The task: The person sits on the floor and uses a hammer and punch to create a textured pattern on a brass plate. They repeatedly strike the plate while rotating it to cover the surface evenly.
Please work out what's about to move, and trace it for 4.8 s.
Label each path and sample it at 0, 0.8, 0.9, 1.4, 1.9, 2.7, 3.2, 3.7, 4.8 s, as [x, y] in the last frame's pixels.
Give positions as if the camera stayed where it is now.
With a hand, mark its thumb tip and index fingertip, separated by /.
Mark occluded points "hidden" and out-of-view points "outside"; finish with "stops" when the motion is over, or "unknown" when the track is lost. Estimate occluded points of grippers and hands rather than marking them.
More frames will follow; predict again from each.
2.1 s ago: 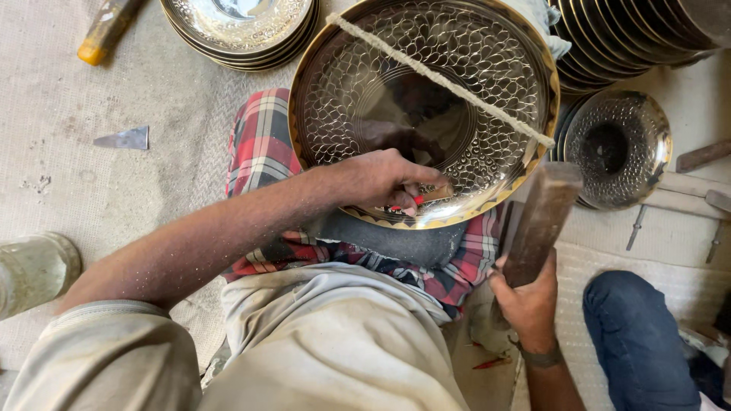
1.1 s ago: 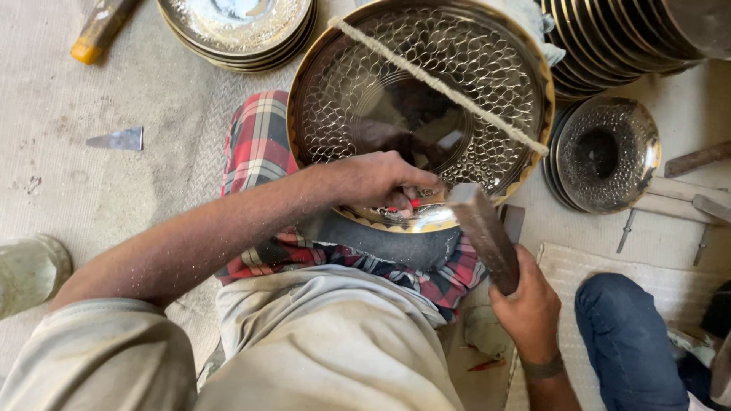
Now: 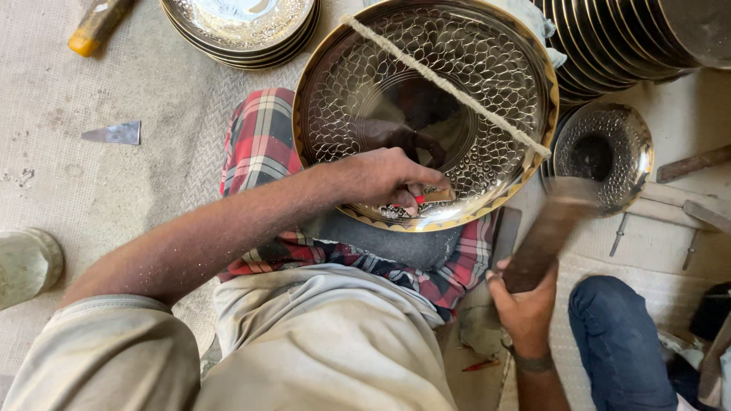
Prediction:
wooden block mallet: [546, 237] [490, 233] [531, 231] [512, 227] [495, 228] [524, 230] [527, 225] [509, 228] [500, 228]
left hand: [416, 212]/[448, 185] [418, 205]/[453, 184] [417, 204]/[450, 174] [420, 207]/[453, 177] [421, 209]/[455, 180] [423, 204]/[460, 178] stops
right hand: [496, 275]/[525, 242] [497, 278]/[530, 242] [506, 272]/[545, 235] [493, 272]/[524, 240] [502, 265]/[531, 234] [500, 277]/[532, 241] [499, 275]/[528, 241] [501, 271]/[532, 241] [504, 271]/[539, 238]

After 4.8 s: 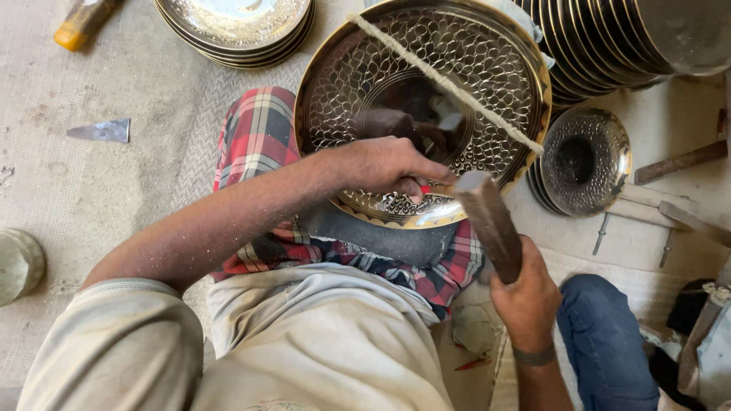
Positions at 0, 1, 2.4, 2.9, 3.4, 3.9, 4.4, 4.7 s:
wooden block mallet: [492, 227] [544, 242] [509, 233] [499, 233] [551, 252] [513, 237] [536, 238] [546, 229]
small punch with red band: [433, 190] [437, 194] [445, 191] [445, 195] [443, 195] [446, 191] [426, 170] [431, 176]
left hand: [421, 200]/[455, 181] [420, 203]/[463, 185] [432, 201]/[470, 184] [428, 202]/[471, 188] [428, 202]/[470, 191] [433, 201]/[473, 185] [425, 188]/[449, 160] [421, 189]/[453, 162]
right hand: [498, 269]/[530, 235] [484, 266]/[515, 247] [485, 273]/[514, 248] [485, 271]/[520, 249] [487, 270]/[521, 251] [496, 274]/[524, 258] [484, 268]/[521, 248] [494, 257]/[529, 231]

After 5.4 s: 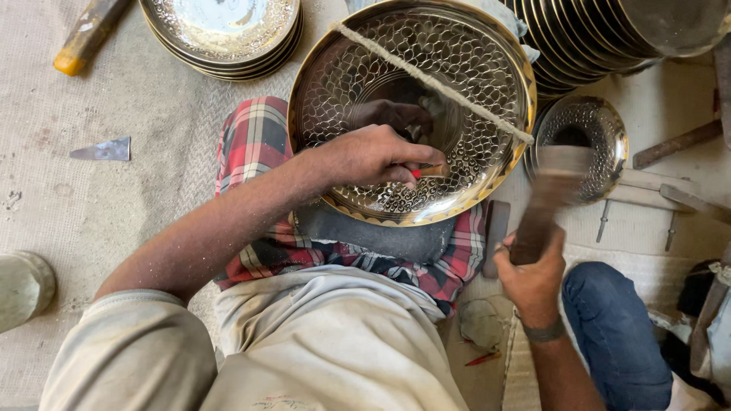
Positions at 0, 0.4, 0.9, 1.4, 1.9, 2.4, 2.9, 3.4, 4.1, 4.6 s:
wooden block mallet: [546, 209] [516, 210] [487, 206] [524, 200] [482, 209] [529, 211] [503, 199] [496, 195] [503, 198] [482, 199]
right hand: [496, 247]/[529, 218] [501, 248]/[534, 220] [499, 253]/[525, 219] [494, 243]/[524, 212] [495, 244]/[523, 212] [492, 250]/[523, 227] [492, 247]/[516, 214] [494, 235]/[519, 203] [498, 235]/[529, 208] [498, 242]/[524, 206]

